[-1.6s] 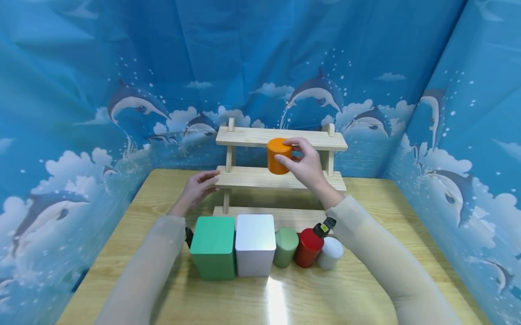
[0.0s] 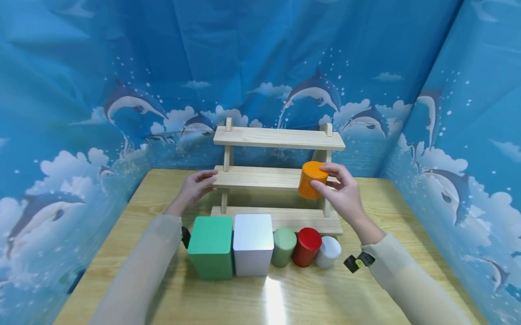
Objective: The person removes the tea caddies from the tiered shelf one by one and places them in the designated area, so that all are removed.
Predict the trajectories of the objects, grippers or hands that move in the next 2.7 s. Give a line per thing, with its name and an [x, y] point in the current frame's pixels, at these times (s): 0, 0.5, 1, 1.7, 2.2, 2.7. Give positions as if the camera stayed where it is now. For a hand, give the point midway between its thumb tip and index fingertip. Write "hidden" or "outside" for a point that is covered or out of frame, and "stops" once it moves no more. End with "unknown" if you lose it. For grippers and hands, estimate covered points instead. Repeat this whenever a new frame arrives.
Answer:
orange cylindrical tea caddy: [313, 180] [330, 192] [345, 205] [357, 229] [355, 241] [352, 249]
right hand: [318, 176] [335, 189] [350, 204] [362, 229] [359, 242] [355, 252]

